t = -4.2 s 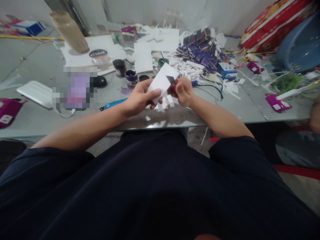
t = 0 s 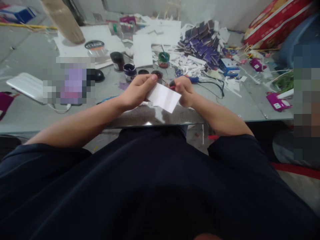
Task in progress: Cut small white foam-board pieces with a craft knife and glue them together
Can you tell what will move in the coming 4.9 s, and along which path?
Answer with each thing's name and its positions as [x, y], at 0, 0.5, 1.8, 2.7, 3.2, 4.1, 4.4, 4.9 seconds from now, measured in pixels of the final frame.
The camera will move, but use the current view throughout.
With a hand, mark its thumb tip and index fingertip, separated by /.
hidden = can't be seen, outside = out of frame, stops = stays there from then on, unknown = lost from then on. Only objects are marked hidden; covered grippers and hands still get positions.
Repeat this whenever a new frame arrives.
white foam-board piece: [163, 97] [160, 72] [161, 70] [158, 70] [155, 69] [160, 90] stops
pink craft knife: [171, 85] hidden [171, 78] [167, 76] [164, 74] [171, 82] [170, 85] [170, 85]
left hand: [161, 73]/[153, 91] [143, 60]/[148, 76] [149, 71]/[154, 76] [158, 80]/[156, 74] [154, 80]/[152, 74] [155, 79]/[150, 87] stops

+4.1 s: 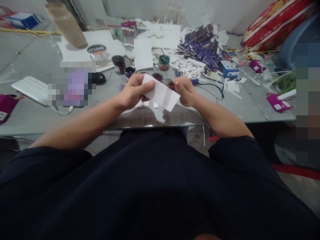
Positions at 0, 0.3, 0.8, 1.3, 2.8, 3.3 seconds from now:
white foam-board piece: [161, 93] [161, 95] [161, 95] [160, 94] [162, 98] [164, 99]
right hand: [173, 80]/[173, 94] [171, 85]/[174, 96] [170, 87]/[172, 96] [170, 85]/[175, 95] [168, 92]/[170, 101] [165, 93]/[165, 104]

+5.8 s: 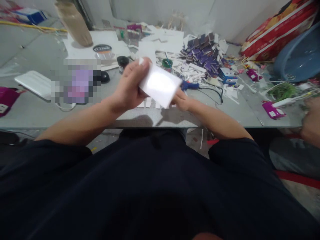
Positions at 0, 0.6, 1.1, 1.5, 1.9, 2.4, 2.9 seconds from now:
white foam-board piece: [159, 83] [168, 78] [167, 77] [166, 76] [163, 74] [163, 75] [161, 73]
pink craft knife: hidden [172, 92] [175, 88] [174, 87] [172, 85] stops
left hand: [143, 43]/[143, 77] [161, 68]/[150, 79] [156, 67]/[150, 76] [157, 67]/[151, 78] [155, 69]/[149, 76] [153, 71]/[151, 79] [150, 69]/[148, 77]

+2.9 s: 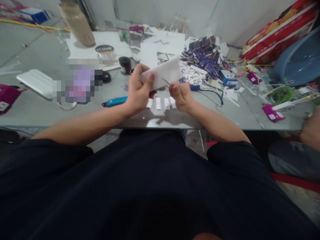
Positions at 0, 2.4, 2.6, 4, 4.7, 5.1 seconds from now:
white foam-board piece: [162, 74] [166, 100] [166, 95] [164, 90] [166, 90] [167, 91]
pink craft knife: [171, 85] [174, 102] [174, 96] [174, 87] [178, 81] [179, 81]
left hand: [152, 70]/[149, 77] [170, 105]/[163, 91] [169, 99]/[164, 88] [166, 91]/[162, 79] [167, 94]/[166, 82] [169, 94]/[166, 79]
right hand: [173, 86]/[170, 97] [169, 106]/[167, 105] [170, 101]/[164, 102] [175, 92]/[168, 86] [179, 83]/[176, 88] [175, 81]/[168, 87]

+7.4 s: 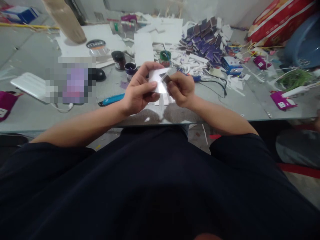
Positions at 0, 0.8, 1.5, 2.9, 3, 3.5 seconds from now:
pink craft knife: [167, 79] [171, 79] [176, 73] [173, 77] [171, 79] [169, 80]
left hand: [160, 81]/[159, 70] [162, 85]/[162, 73] [165, 87]/[163, 75] [162, 83]/[162, 72] [163, 84]/[162, 73] [162, 82]/[160, 70]
right hand: [168, 86]/[164, 87] [171, 85]/[165, 83] [177, 78]/[171, 80] [172, 84]/[166, 82] [171, 85]/[165, 83] [169, 87]/[163, 84]

